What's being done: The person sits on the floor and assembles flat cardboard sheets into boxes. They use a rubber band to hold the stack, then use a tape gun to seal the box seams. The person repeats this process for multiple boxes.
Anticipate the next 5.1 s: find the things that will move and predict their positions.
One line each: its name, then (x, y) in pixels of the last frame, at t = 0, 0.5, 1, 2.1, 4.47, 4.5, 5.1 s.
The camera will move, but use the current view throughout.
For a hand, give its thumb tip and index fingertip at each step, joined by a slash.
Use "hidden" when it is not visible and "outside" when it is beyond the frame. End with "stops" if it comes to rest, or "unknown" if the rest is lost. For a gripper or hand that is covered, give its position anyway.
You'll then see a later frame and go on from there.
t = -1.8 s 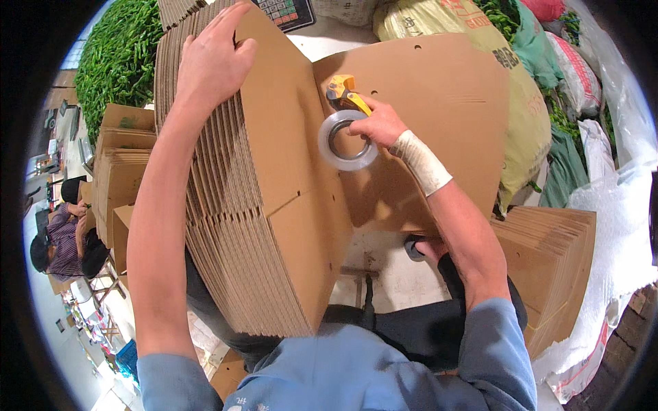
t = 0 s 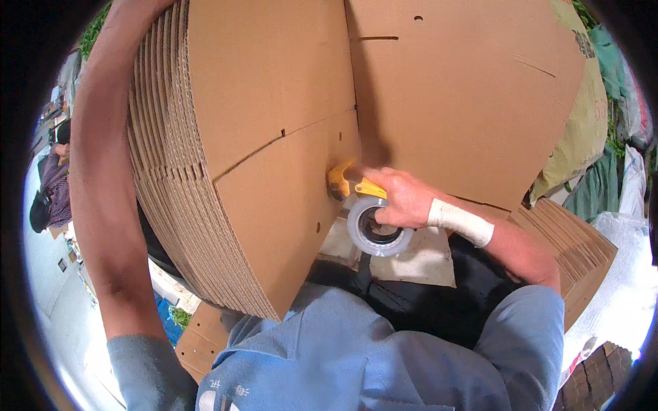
yellow tape dispenser with clear tape roll: (370, 211) (383, 199) (422, 223) (534, 290) (400, 226) (405, 226) (334, 309)
stack of flat cardboard boxes: hidden hidden (235, 139) (243, 104) (239, 128) (239, 127) (243, 90)
flat brown cardboard box: hidden hidden (283, 131) (443, 85) (461, 77) stops
flat brown cardboard box: hidden hidden hidden (311, 99) (292, 130) (294, 128) (326, 77)
right hand: (379, 215)/(364, 176) (393, 201)/(369, 182) (429, 225)/(393, 206) (536, 312)/(545, 224) (408, 226)/(375, 213) (414, 228)/(377, 210) (354, 332)/(262, 205)

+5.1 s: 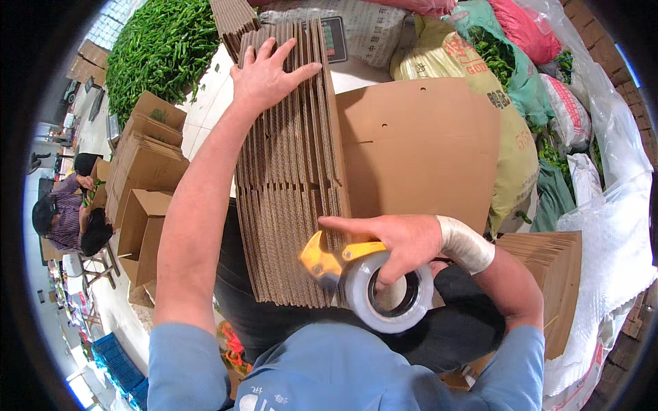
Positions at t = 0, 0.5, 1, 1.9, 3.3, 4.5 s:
yellow tape dispenser with clear tape roll: (370, 277) (480, 249) (410, 208) (347, 146) (403, 263) (426, 226)
stack of flat cardboard boxes: (291, 170) (290, 173) (286, 189) (282, 182) (283, 193) (283, 181)
flat brown cardboard box: (336, 170) (396, 161) (412, 160) stops
flat brown cardboard box: hidden (328, 174) (314, 189) (309, 182) (315, 193) (403, 159)
left hand: (316, 72)/(291, 38) (301, 68)/(287, 40) (272, 64)/(273, 41) (261, 69)/(261, 43) (274, 74)/(265, 46) (277, 72)/(275, 42)
right hand: (386, 288)/(323, 220) (490, 259)/(463, 198) (414, 208)/(424, 185) (350, 146)/(342, 127) (409, 263)/(378, 254) (433, 231)/(438, 178)

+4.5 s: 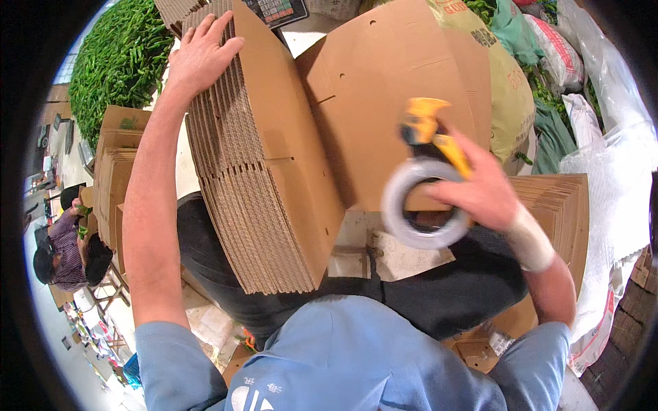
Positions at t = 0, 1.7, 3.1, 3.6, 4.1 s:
yellow tape dispenser with clear tape roll: (427, 180) (369, 207) (357, 125) (312, 104) (363, 219)
stack of flat cardboard boxes: (262, 154) (261, 179) (260, 159) (254, 154) (257, 179)
flat brown cardboard box: (292, 154) (285, 173) (392, 109) (398, 114) (398, 114)
flat brown cardboard box: hidden hidden (289, 159) (283, 157) (280, 170)
right hand: (436, 185)/(433, 124) (375, 205)/(348, 213) (362, 126)/(354, 93) (313, 105)/(300, 90) (364, 219)/(333, 207)

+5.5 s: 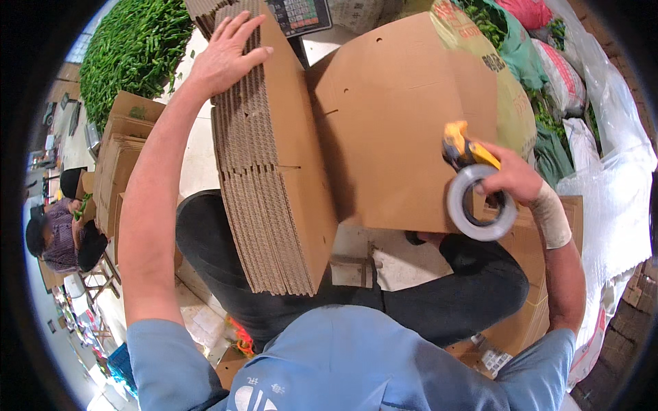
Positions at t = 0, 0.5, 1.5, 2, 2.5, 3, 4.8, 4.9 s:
yellow tape dispenser with clear tape roll: (476, 185) (335, 118) (363, 226) (410, 217) (344, 234) (477, 181) (337, 206) (346, 225)
stack of flat cardboard boxes: (272, 159) (268, 160) (264, 184) (267, 175) (265, 167) (263, 161) (250, 187) (250, 188)
flat brown cardboard box: (301, 164) (293, 167) (284, 180) (298, 173) (326, 158) (369, 137) (394, 129) (394, 129)
flat brown cardboard box: hidden hidden hidden hidden hidden (293, 165) (273, 183) (274, 182)
left hand: (262, 50)/(259, 15) (248, 53)/(250, 16) (243, 54)/(241, 18) (249, 57)/(248, 17) unknown
right hand: (481, 193)/(461, 149) (336, 118)/(332, 98) (368, 225)/(340, 224) (417, 217)/(387, 205) (361, 244)/(282, 174) (487, 189)/(476, 123) (342, 198)/(319, 179) (348, 220)/(326, 204)

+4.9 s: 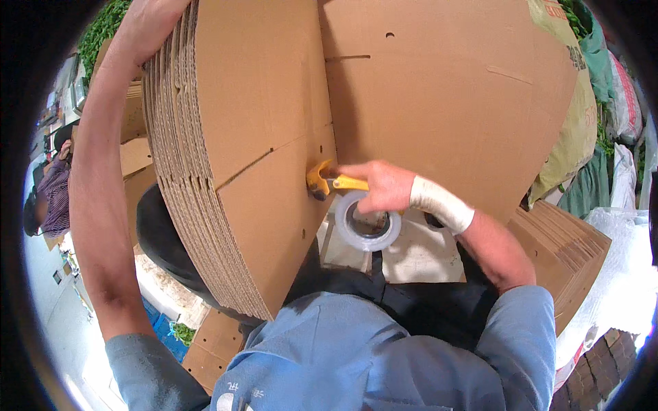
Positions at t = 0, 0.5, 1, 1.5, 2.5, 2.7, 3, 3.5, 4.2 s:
yellow tape dispenser with clear tape roll: (357, 206) (359, 213) (365, 209) (414, 210) (465, 273) (451, 237) (460, 206) (389, 127) (331, 57)
stack of flat cardboard boxes: (231, 163) (235, 162) (239, 161) (248, 138) (263, 116) (251, 123) (245, 122) (244, 137) (223, 134)
flat brown cardboard box: (265, 154) (268, 151) (271, 148) (287, 137) (387, 109) (396, 107) (401, 97) (423, 94) (423, 94)
flat brown cardboard box: hidden hidden hidden hidden hidden (295, 109) (290, 112) (286, 119) (276, 135)
right hand: (360, 202)/(337, 173) (364, 213)/(334, 181) (368, 212)/(339, 193) (419, 211)/(385, 195) (474, 293)/(441, 186) (464, 256)/(469, 152) (474, 217)/(493, 140) (394, 133)/(405, 78) (330, 57)/(336, 26)

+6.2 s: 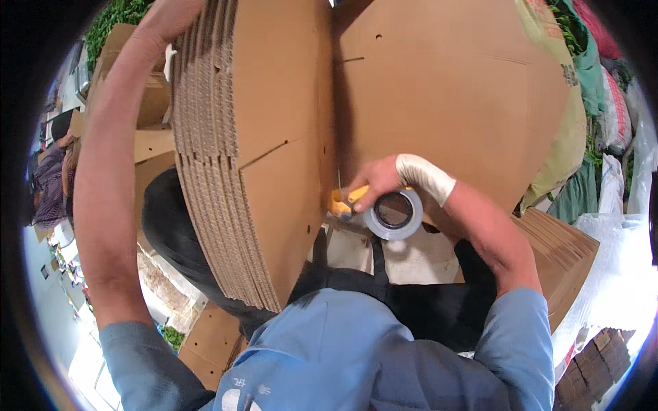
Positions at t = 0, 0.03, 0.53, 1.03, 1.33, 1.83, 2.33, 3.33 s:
yellow tape dispenser with clear tape roll: (380, 209) (384, 209) (337, 303) (472, 236) (363, 129) (343, 61) (336, 63) (343, 213)
stack of flat cardboard boxes: (252, 154) (255, 149) (258, 121) (262, 115) (261, 115) (252, 120) (247, 148) (244, 150)
flat brown cardboard box: (287, 142) (290, 139) (310, 109) (415, 104) (430, 104) stops
right hand: (355, 208)/(349, 198) (360, 210)/(351, 196) (320, 310)/(278, 191) (458, 227)/(485, 174) (371, 106)/(375, 100) (338, 35)/(342, 37) (322, 40)/(332, 47) (324, 199)/(326, 177)

